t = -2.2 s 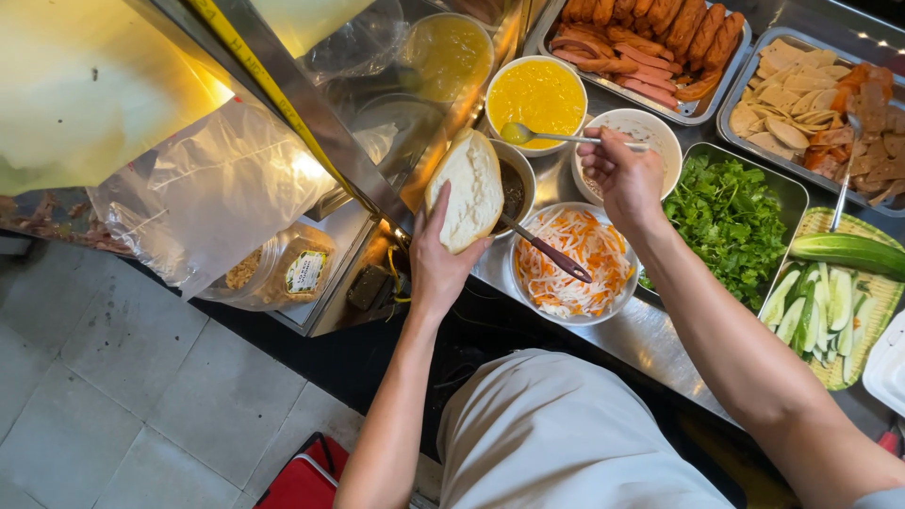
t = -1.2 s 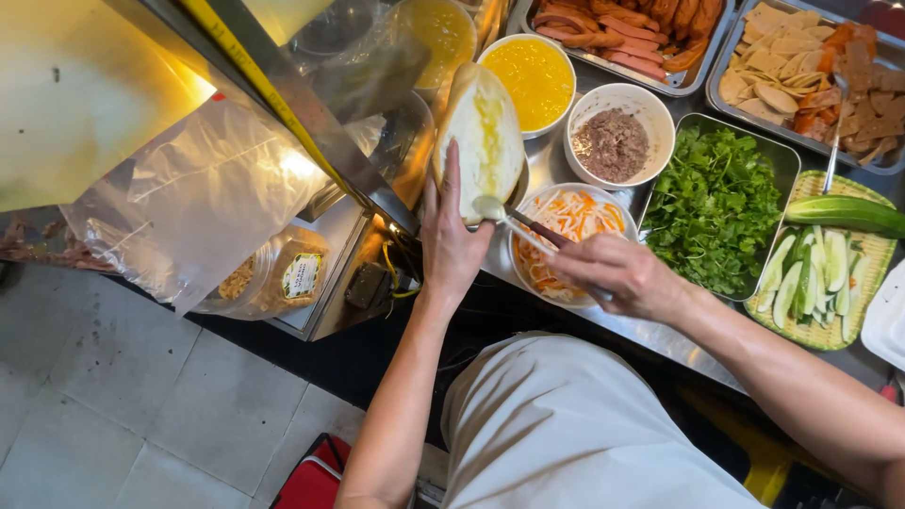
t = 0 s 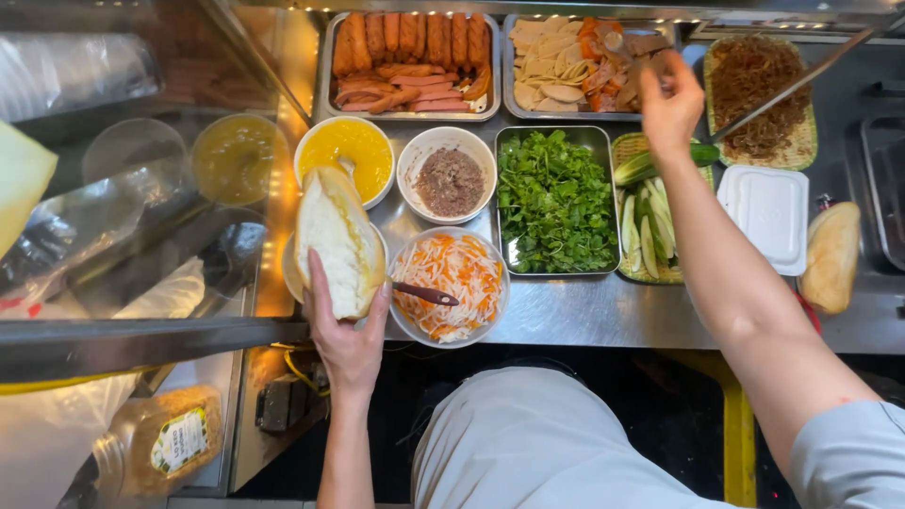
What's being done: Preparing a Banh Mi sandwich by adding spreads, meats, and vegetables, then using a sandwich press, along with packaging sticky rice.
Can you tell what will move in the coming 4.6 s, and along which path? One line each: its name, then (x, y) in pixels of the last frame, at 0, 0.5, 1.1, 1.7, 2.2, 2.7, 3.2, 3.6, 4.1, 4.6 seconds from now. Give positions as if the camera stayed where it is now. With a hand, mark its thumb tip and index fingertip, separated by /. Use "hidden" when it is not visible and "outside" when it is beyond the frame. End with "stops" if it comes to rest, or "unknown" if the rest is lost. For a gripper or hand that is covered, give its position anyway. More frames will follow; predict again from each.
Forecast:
split baguette roll: (339, 240) (332, 245) (337, 250) (392, 213) (376, 199) (371, 233) (521, 234) (738, 289) (872, 289) (873, 298)
long metal pâté spoon: (639, 57) (488, 190) (464, 214) (452, 183) (470, 210) (475, 154) (529, 170) (564, 180) stops
left hand: (386, 289)/(311, 250) (377, 290)/(305, 252) (378, 297)/(308, 254) (425, 266)/(354, 203) (412, 265)/(336, 197) (399, 300)/(336, 241) (526, 299)/(494, 233) (719, 340)/(716, 268) (861, 344)/(846, 273) (865, 352)/(845, 277)
right hand: (652, 75)/(657, 64) (504, 191)/(499, 188) (477, 219)/(469, 213) (495, 186)/(481, 182) (509, 202)/(494, 202) (503, 144)/(491, 146) (626, 199)/(636, 169) outside outside outside

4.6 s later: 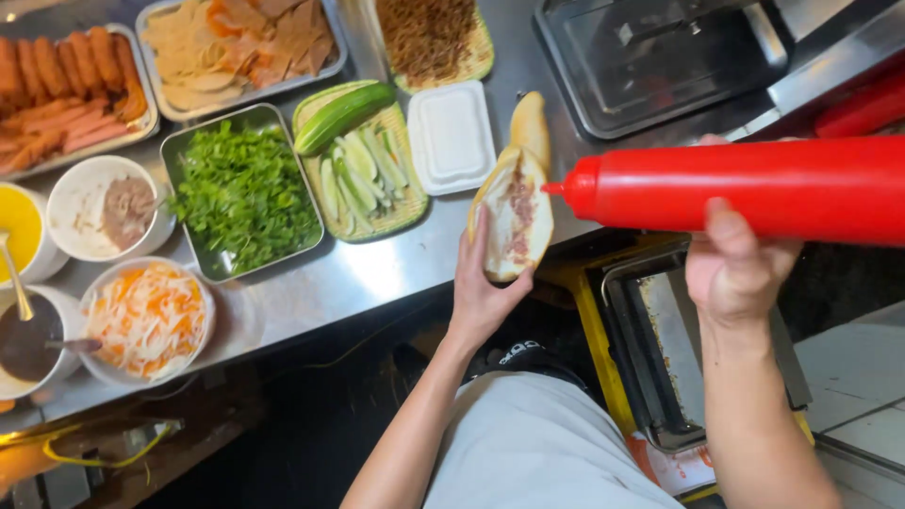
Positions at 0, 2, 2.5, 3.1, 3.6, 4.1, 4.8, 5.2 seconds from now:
split baguette roll: (512, 215) (406, 257) outside outside outside outside (197, 424) (221, 288)
red squeeze bottle: (735, 189) hidden hidden hidden hidden (873, 87) stops
metal tongs: hidden hidden hidden outside outside outside (365, 199) (328, 171)
left hand: (527, 271)/(477, 204) (464, 286)/(377, 278) outside outside outside outside (260, 461)/(143, 441) (281, 321)/(171, 296)
right hand: (701, 205)/(724, 155) (757, 148)/(764, 157) (320, 179)/(296, 187) outside outside outside (386, 231)/(399, 203) (354, 199)/(353, 166)

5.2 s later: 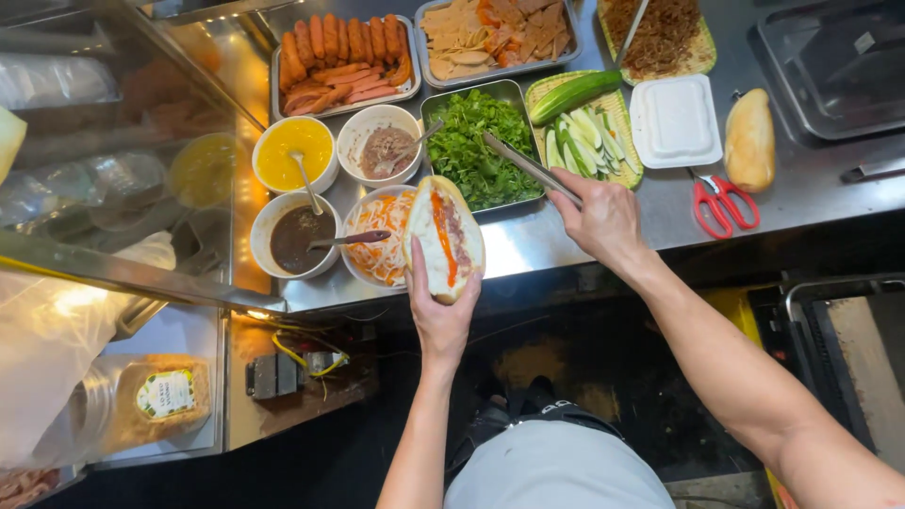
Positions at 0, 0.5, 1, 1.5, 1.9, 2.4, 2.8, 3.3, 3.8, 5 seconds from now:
split baguette roll: (444, 239) (480, 166) (478, 139) (467, 151) (480, 160) (489, 155) (385, 172) outside outside outside
metal tongs: (534, 171) (514, 178) (540, 193) (571, 156) (598, 179) (555, 193) (480, 131) (60, 448) (4, 479) outside
bunch of cilantro sprigs: hidden (467, 138) (470, 129) (465, 145) (479, 153) (491, 148) (386, 164) outside outside outside
cucumber strip: hidden hidden hidden hidden (552, 145) (488, 155) (383, 173) outside outside outside
left hand: (476, 275)/(412, 236) (507, 205)/(445, 158) (517, 179)/(445, 144) (506, 181)/(438, 154) (511, 192)/(449, 161) (523, 197)/(462, 159) (430, 211)/(348, 190) outside outside outside
right hand: (551, 194)/(554, 170) (532, 210)/(543, 184) (564, 219)/(566, 191) (592, 184)/(597, 150) (614, 197)/(616, 177) (575, 213)/(580, 193) (515, 173)/(510, 135) (105, 455)/(76, 418) (2, 489)/(26, 460) outside

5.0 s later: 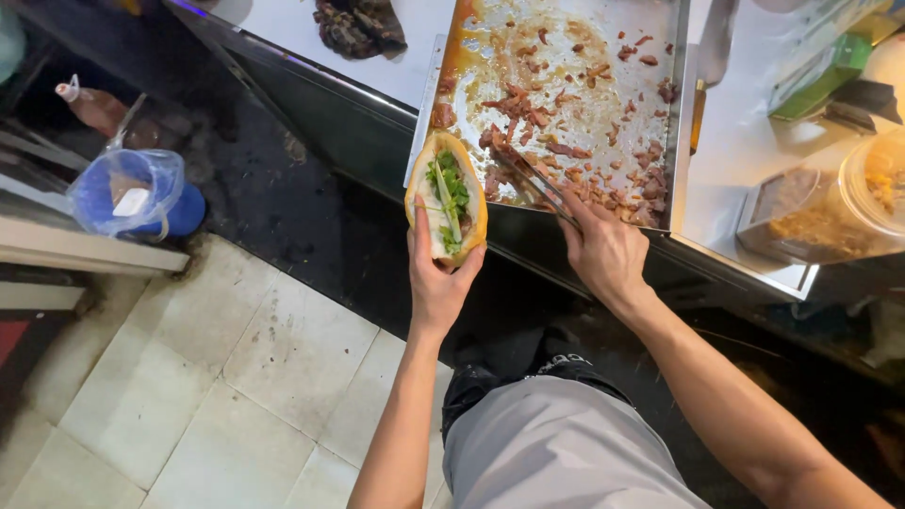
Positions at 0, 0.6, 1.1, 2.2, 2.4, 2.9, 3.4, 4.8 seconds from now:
split baguette roll: (447, 198) (499, 153) (472, 144) (522, 145) (515, 138) (491, 144) (505, 150) outside
metal tongs: (537, 184) (553, 179) (573, 167) (585, 188) (581, 199) (621, 182) (623, 188) outside
bunch of cilantro sprigs: (452, 188) (499, 156) (472, 135) (514, 140) (520, 141) (499, 140) (515, 145) outside
cucumber strip: (445, 199) (501, 172) (478, 161) hidden hidden hidden hidden hidden
portion of sliced roast meat: (495, 144) (496, 131) (469, 142) (517, 137) (510, 128) (489, 134) (504, 139) outside
left hand: (481, 247)/(420, 196) (531, 203)/(465, 147) (507, 192)/(439, 141) (549, 201)/(488, 140) (546, 193)/(481, 133) (518, 193)/(457, 134) (533, 196)/(475, 141) outside
right hand: (562, 222)/(565, 190) (565, 226)/(580, 187) (587, 217)/(608, 173) (598, 230)/(610, 188) (599, 247)/(613, 201) (635, 216)/(651, 184) (640, 227)/(650, 199) outside

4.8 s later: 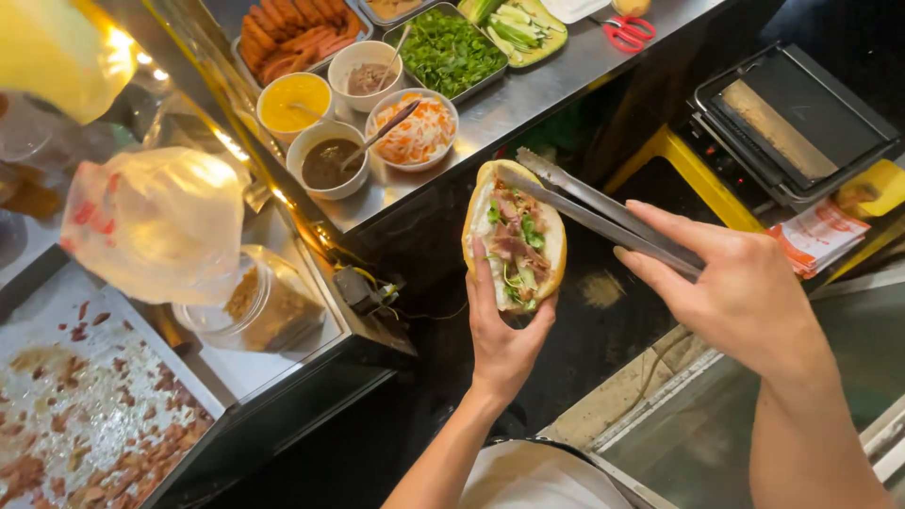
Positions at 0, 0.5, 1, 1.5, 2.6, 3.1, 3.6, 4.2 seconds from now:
split baguette roll: (515, 236) (606, 74) (499, 30) (412, 140) (380, 105) (377, 102) (397, 82) (383, 96)
metal tongs: (601, 212) (608, 18) outside (458, 79) outside (433, 23) (421, 17) (451, 2)
bunch of cilantro sprigs: (526, 230) (615, 69) (503, 25) (414, 135) (384, 101) (391, 106) (410, 90) (403, 104)
portion of sliced roast meat: (513, 240) (604, 76) (502, 34) (412, 139) (378, 105) (372, 101) (405, 82) (391, 96)
portion of pickled daikon and carrot: hidden hidden hidden hidden (380, 9) (362, 51) (389, 76) (370, 91)
left hand: (550, 302)/(472, 235) (644, 96)/(575, 51) (484, 25)/(489, 20) (401, 150)/(389, 142) (363, 116)/(358, 110) (361, 117)/(352, 106) (389, 103)/(382, 95) (367, 114)/(357, 106)
right hand: (631, 261)/(637, 199) (623, 78)/(597, 76) (513, 3)/(496, 14) (490, 74)/(471, 68) outside (468, 18)/(440, 1) (458, 17)/outside (483, 6)/outside

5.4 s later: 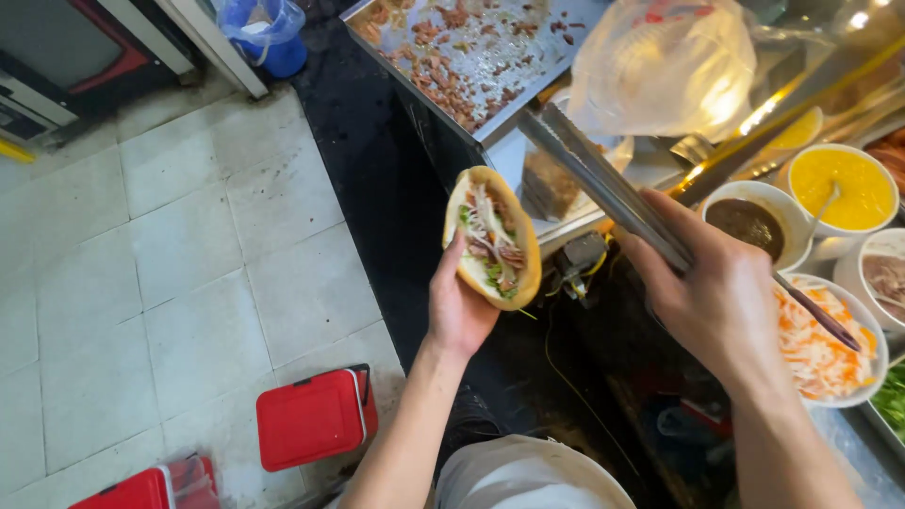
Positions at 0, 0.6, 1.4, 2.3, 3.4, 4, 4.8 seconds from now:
split baguette roll: (492, 238) (322, 125) (369, 72) (606, 355) (753, 373) (737, 328) outside
metal tongs: (605, 187) (416, 86) (373, 85) outside outside stops
sauce ladle with brown handle: (809, 304) (809, 304) (809, 304) (809, 304) (866, 346) outside outside
bunch of cilantro sprigs: (495, 269) (323, 151) (367, 94) (587, 363) (732, 391) (717, 343) hidden
portion of sliced roast meat: (495, 243) (326, 131) (371, 78) (602, 365) (746, 379) (736, 337) hidden
portion of pickled daikon and carrot: (485, 221) (320, 112) (366, 58) (627, 337) (768, 359) (748, 315) hidden
left hand: (460, 236)/(487, 211) (305, 146)/(325, 128) (354, 93)/(373, 76) (543, 382)/(601, 332) (695, 392)/(736, 362) (700, 352)/(722, 314) (876, 302)/outside
right hand: (630, 243)/(653, 193) (413, 109)/(421, 84) (364, 112)/(378, 80) outside (867, 357)/(860, 347) outside outside

